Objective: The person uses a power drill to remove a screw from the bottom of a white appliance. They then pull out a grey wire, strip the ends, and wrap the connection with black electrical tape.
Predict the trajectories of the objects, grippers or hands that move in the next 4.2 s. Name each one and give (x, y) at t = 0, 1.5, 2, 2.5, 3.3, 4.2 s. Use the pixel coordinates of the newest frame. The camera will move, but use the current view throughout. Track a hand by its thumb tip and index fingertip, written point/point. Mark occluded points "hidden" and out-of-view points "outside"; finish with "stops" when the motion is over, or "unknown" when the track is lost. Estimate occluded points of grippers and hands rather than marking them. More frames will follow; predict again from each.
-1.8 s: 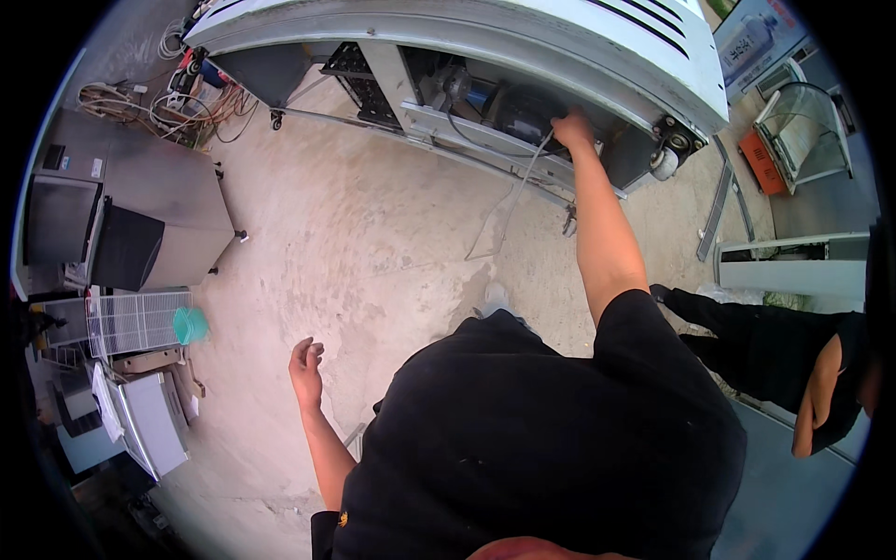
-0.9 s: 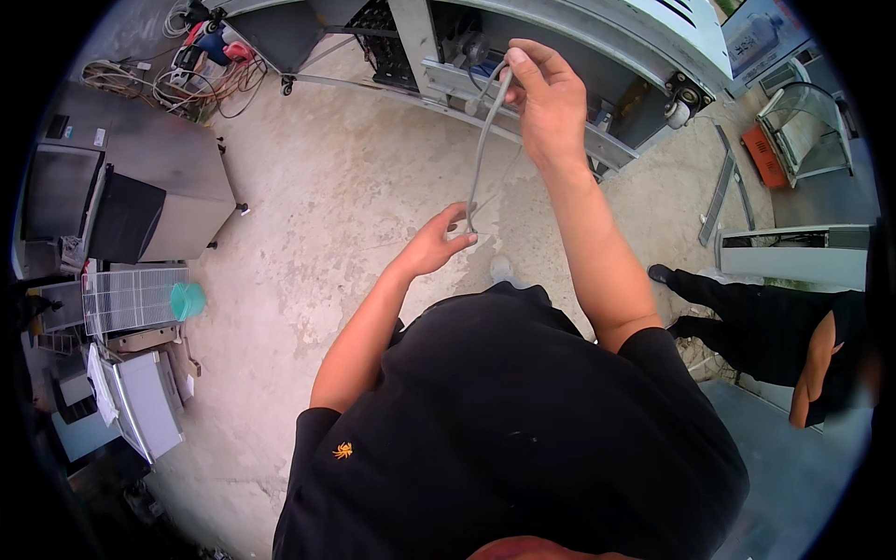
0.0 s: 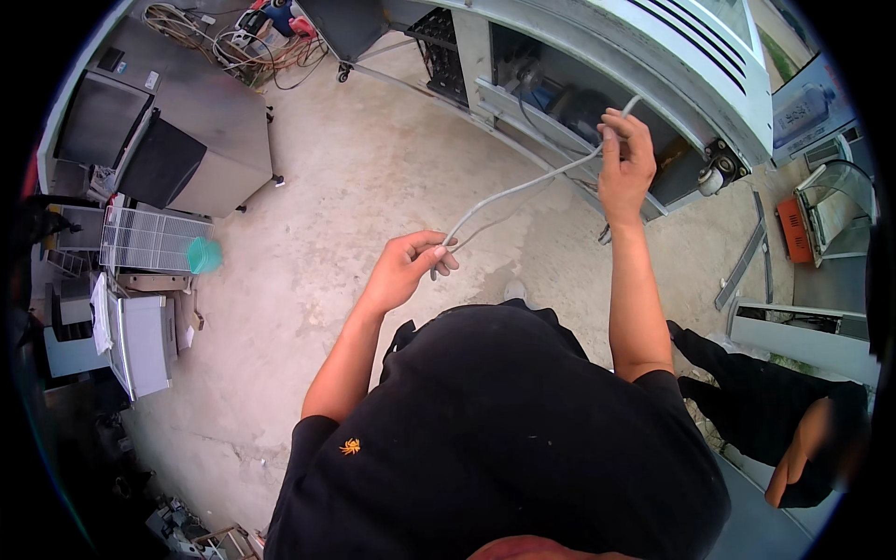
grey power cable: (515, 189) (563, 172) (558, 180) (553, 193) stops
left hand: (442, 249)/(453, 246) (545, 191)/(544, 185) (517, 196)/(509, 196) (322, 361)/(326, 365) (266, 247)/(270, 249) (259, 167)/(261, 173)
right hand: (610, 130)/(608, 118) (593, 201)/(594, 194) (466, 238)/(459, 215) (466, 211)/(471, 201) outside (419, 28)/(427, 38)

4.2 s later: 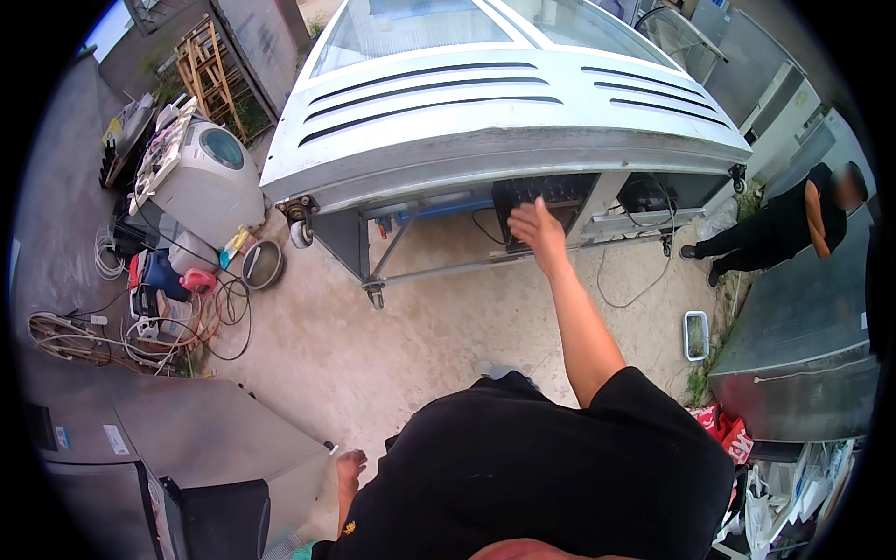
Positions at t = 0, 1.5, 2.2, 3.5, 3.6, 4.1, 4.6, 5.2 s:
grey power cable: (664, 270) (664, 270) (664, 270) (664, 270) (664, 270) (664, 270) (659, 260) (701, 253)
roll of black electrical tape: hidden hidden hidden (675, 343) (667, 327) (671, 286) (704, 298) (709, 258)
left hand: (360, 449)/(365, 453) (616, 394)/(627, 389) (617, 369)/(626, 370) (676, 350)/(677, 340) (671, 331)/(673, 321) (675, 286)/(668, 280) (663, 270)/(656, 266) (707, 261)/(702, 267)
right hand: (540, 199)/(521, 204) (649, 341)/(636, 338) (512, 500)/(499, 502) (664, 351)/(679, 349) (674, 335)/(683, 333) (671, 297)/(676, 286) (707, 298)/(701, 294) (708, 257)/(699, 247)

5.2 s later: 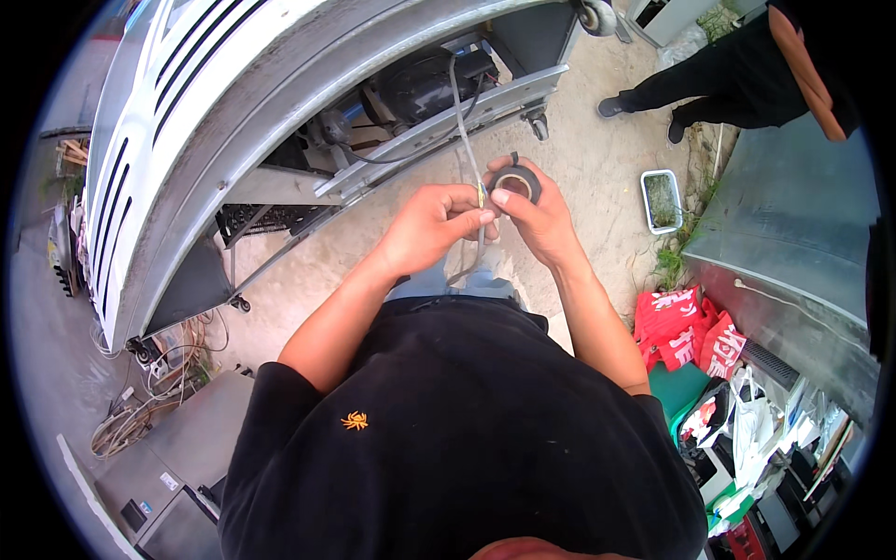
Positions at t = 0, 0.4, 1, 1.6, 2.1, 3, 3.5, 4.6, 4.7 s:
grey power cable: (480, 193) (464, 191) (450, 182) (438, 169) (437, 162) (436, 160) (435, 159) (445, 164) (446, 165)
roll of black electrical tape: (514, 189) (480, 171) (471, 165) (464, 158) (463, 154) (460, 152) (458, 155) (448, 168) (449, 168)
left hand: (488, 211)/(493, 215) (450, 193)/(467, 206) (436, 179)/(434, 176) (427, 177)/(427, 169) (430, 168)/(427, 166) (426, 165)/(427, 162) (431, 167)/(431, 160) stops
right hand: (500, 196)/(494, 169) (458, 185)/(460, 161) (448, 178)/(455, 151) (440, 167)/(448, 142) (440, 161)/(449, 137) (439, 158)/(444, 142) (437, 157)/(445, 146) (440, 177)/(456, 162) (439, 176)/(455, 161)

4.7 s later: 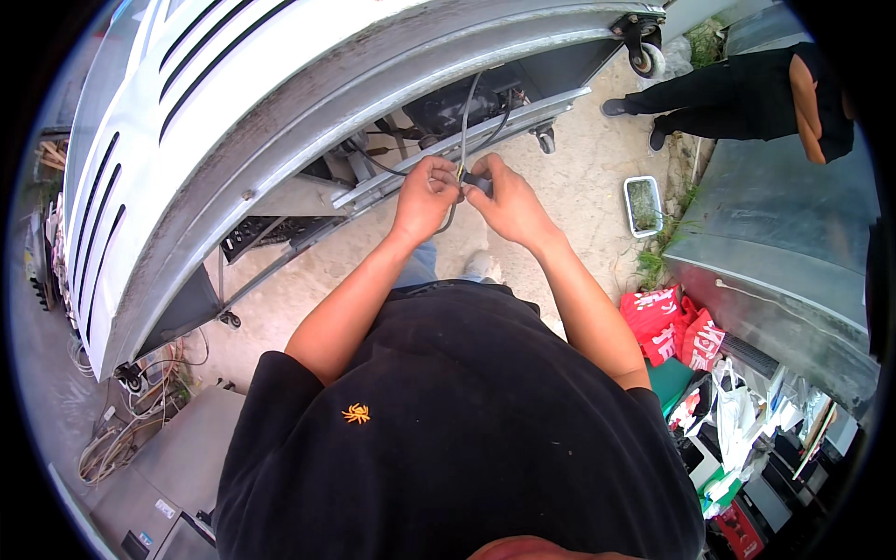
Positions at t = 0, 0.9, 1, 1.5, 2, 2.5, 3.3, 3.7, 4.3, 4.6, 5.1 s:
left hand: (454, 186)/(453, 169) (454, 175)/(455, 171) (454, 175)/(455, 171) (453, 174)/(455, 171) (458, 175)/(458, 174) (454, 177)/(453, 176) (458, 181)/(458, 176) (459, 178)/(460, 176) (459, 181)/(464, 176) (460, 183)/(469, 180) (468, 183)/(474, 183)

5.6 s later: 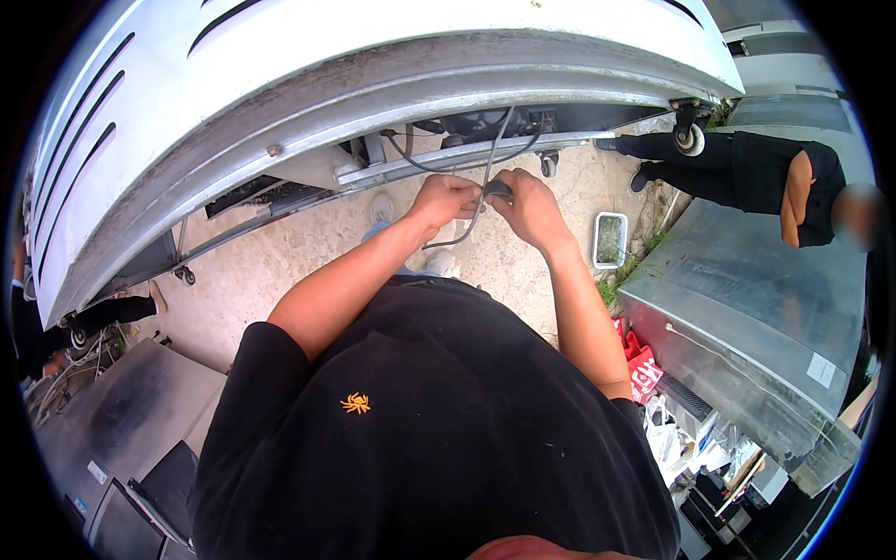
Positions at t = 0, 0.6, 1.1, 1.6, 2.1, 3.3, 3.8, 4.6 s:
grey power cable: (486, 182) (481, 186) (478, 186) (479, 187) (487, 189) (488, 191) (493, 192) (512, 195)
roll of black electrical tape: (498, 189) (505, 197) (515, 198) (518, 196) (521, 196) (528, 200) (527, 198) (483, 189)
left hand: (478, 189)/(481, 192) (476, 190)/(479, 194) (468, 186)/(474, 191) (470, 183)/(473, 189) (480, 186)/(480, 189) (486, 191)/(485, 192) (487, 194)/(489, 193) (499, 199)/(502, 185)
right hand: (494, 199)/(501, 188) (499, 203)/(494, 190) (510, 205)/(503, 192) (513, 203)/(505, 187) (517, 201)/(510, 187) (524, 204)/(518, 189) (518, 204)/(512, 189) (521, 196)/(514, 182)

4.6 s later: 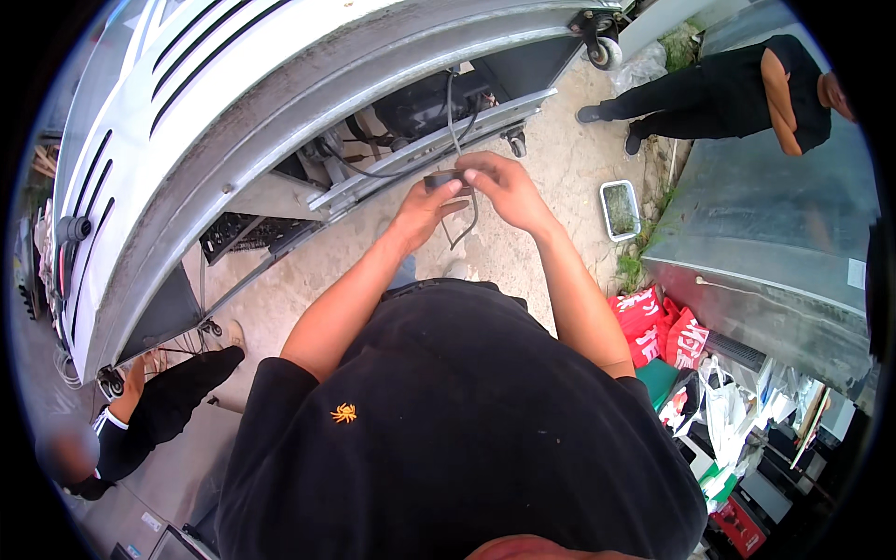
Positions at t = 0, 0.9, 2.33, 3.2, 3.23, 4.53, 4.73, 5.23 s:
grey power cable: (465, 176) (457, 175) (469, 159) (471, 167) (470, 167) (476, 165) (476, 162) (474, 169)
roll of black electrical tape: (441, 181) (433, 182) (431, 172) (466, 187) (466, 187) (457, 176) stops
left hand: (456, 185)/(461, 173) (442, 192)/(445, 173) (447, 172)/(450, 176) (464, 170)/(468, 169) stops
right hand: (471, 174)/(465, 164) (463, 175)/(459, 175) (476, 161)/(470, 156) (477, 165)/(474, 163) (476, 165)/(474, 163) (473, 165)/(485, 165) stops

